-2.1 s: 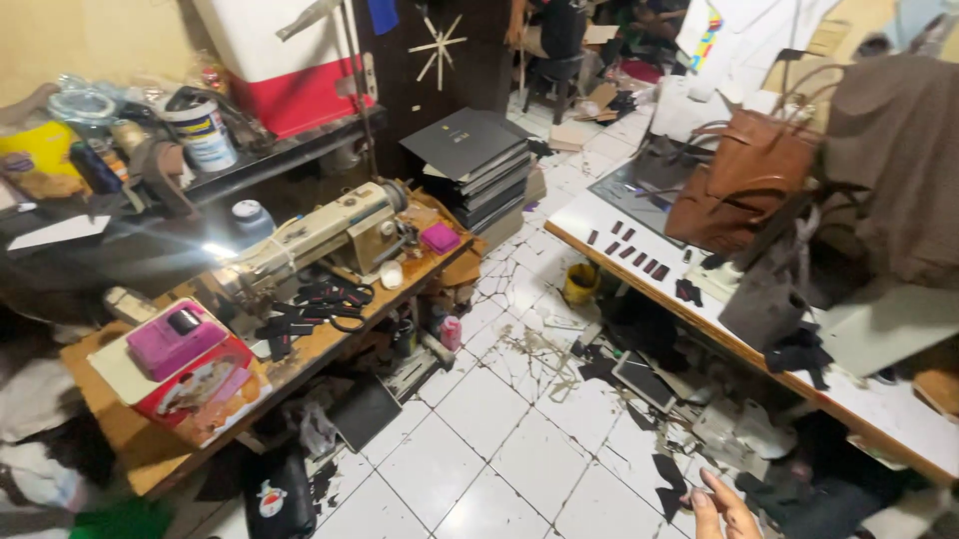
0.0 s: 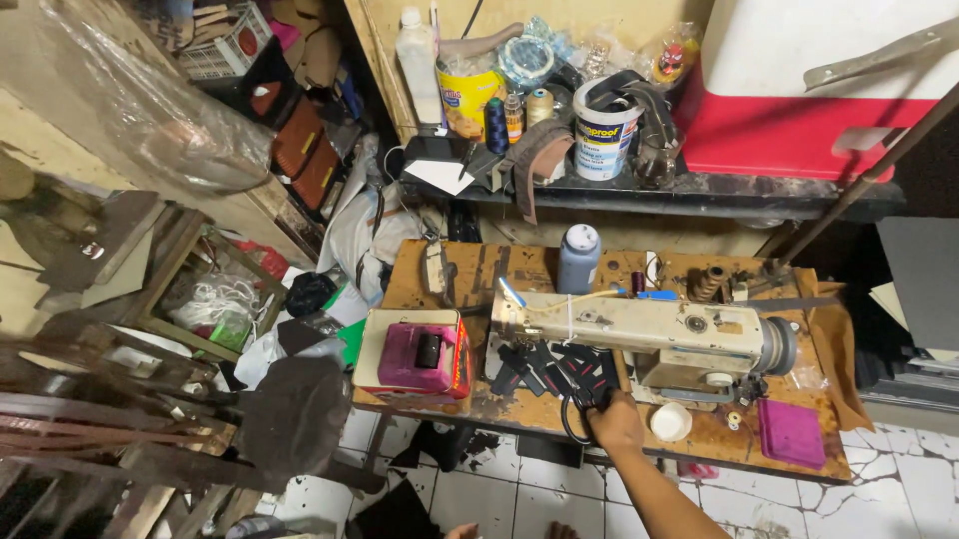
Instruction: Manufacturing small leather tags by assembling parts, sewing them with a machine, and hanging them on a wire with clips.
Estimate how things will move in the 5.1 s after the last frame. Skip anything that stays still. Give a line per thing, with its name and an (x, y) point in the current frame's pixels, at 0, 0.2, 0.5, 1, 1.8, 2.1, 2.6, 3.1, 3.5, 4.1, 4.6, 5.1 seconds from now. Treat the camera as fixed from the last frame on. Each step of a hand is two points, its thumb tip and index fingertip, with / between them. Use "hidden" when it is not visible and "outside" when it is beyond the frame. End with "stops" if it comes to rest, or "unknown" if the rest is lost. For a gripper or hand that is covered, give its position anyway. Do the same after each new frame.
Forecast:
black leather tag with red logo: hidden (604, 416) (567, 395) (501, 379) (428, 332) (425, 330) (425, 338) (429, 339) (425, 335) (421, 343) (439, 349) (441, 347)
right hand: (591, 408)/(607, 398) (590, 424)/(601, 413) (563, 410)/(568, 381) (497, 396)/(508, 367) (438, 355)/(449, 351) (427, 348)/(430, 341) (426, 353)/(427, 343) (436, 352)/(434, 344) (436, 354)/(434, 347) (435, 353)/(435, 349) (448, 354)/(450, 349) (447, 352)/(451, 345)

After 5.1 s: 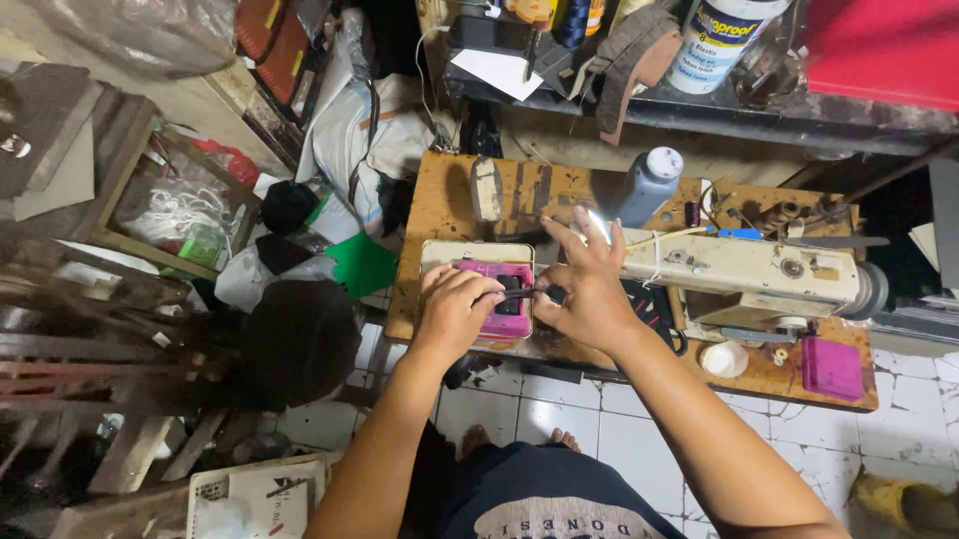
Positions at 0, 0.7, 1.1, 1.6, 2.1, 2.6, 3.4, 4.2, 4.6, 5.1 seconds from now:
black leather tag with red logo: (527, 292) (521, 288) (520, 287) (516, 288) (507, 290) (498, 293) (528, 294) (537, 293) (571, 293) (621, 329)
left hand: (500, 296)/(499, 288) (499, 295)/(498, 288) (493, 301)/(489, 278) (521, 300)/(516, 286) (503, 298)/(499, 289) (481, 299)/(477, 291) (510, 303)/(506, 295) (526, 303)/(521, 295) (565, 289)/(560, 268) (618, 325)/(596, 260)
right hand: (538, 299)/(544, 291) (518, 302)/(524, 285) (517, 299)/(519, 289) (514, 303)/(524, 292) (513, 302)/(519, 291) (513, 306)/(519, 293) (544, 307)/(547, 292) (543, 302)/(544, 286) (584, 322)/(587, 290) (672, 379)/(649, 258)

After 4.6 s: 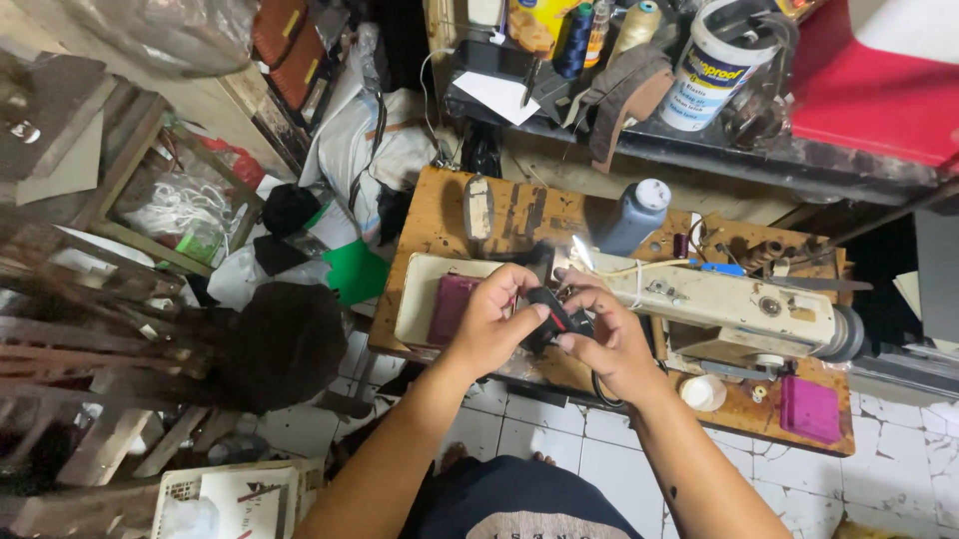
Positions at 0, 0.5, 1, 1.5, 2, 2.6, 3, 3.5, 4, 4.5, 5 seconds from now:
black leather tag with red logo: (550, 313) (592, 351) (608, 375) (538, 362) (471, 388) (498, 396) (482, 424) (396, 467) outside outside hidden
left hand: (543, 309)/(540, 288) (590, 348)/(574, 282) (605, 371)/(590, 306) (533, 352)/(501, 306) (469, 385)/(428, 347) (491, 388)/(445, 348) (483, 431)/(436, 393) outside outside unknown
right hand: (561, 342)/(566, 312) (636, 404)/(623, 284) (664, 423)/(643, 303) (603, 375)/(621, 287) (499, 379)/(532, 303) (524, 428)/(509, 396) (498, 439)/(500, 438) (411, 488)/(402, 480) outside outside outside

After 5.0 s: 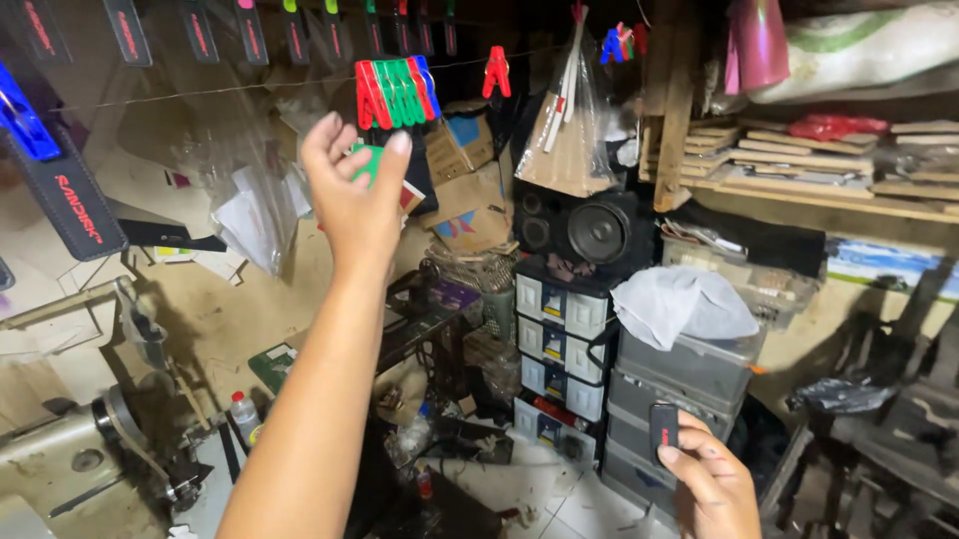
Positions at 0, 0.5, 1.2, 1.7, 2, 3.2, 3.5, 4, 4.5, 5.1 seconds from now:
black leather tag with red logo: (664, 430) (544, 349) (381, 179) (362, 158) (355, 155) (341, 153) (339, 153) (338, 154) (331, 146) (266, 164)
red plastic clothespin: (370, 94) (359, 94) (298, 83) (300, 88) (298, 89) (283, 91) (282, 93) (281, 89) (319, 68) (235, 73)
left hand: (398, 142)/(335, 119) (354, 119)/(341, 72) (280, 69)/(279, 55) (273, 62)/(283, 60) (276, 64)/(280, 63) (260, 61)/(270, 69) (258, 62)/(270, 71) (257, 60)/(270, 66) (236, 73)/(233, 12) (272, 258)/(263, 226)
right hand: (663, 453)/(668, 446) (550, 372)/(551, 367) (394, 200)/(396, 191) (374, 180)/(371, 171) (366, 175)/(363, 165) (350, 171)/(346, 164) (348, 170)/(346, 161) (348, 168)/(351, 169) (335, 165)/(337, 165) (271, 188)/(249, 172)

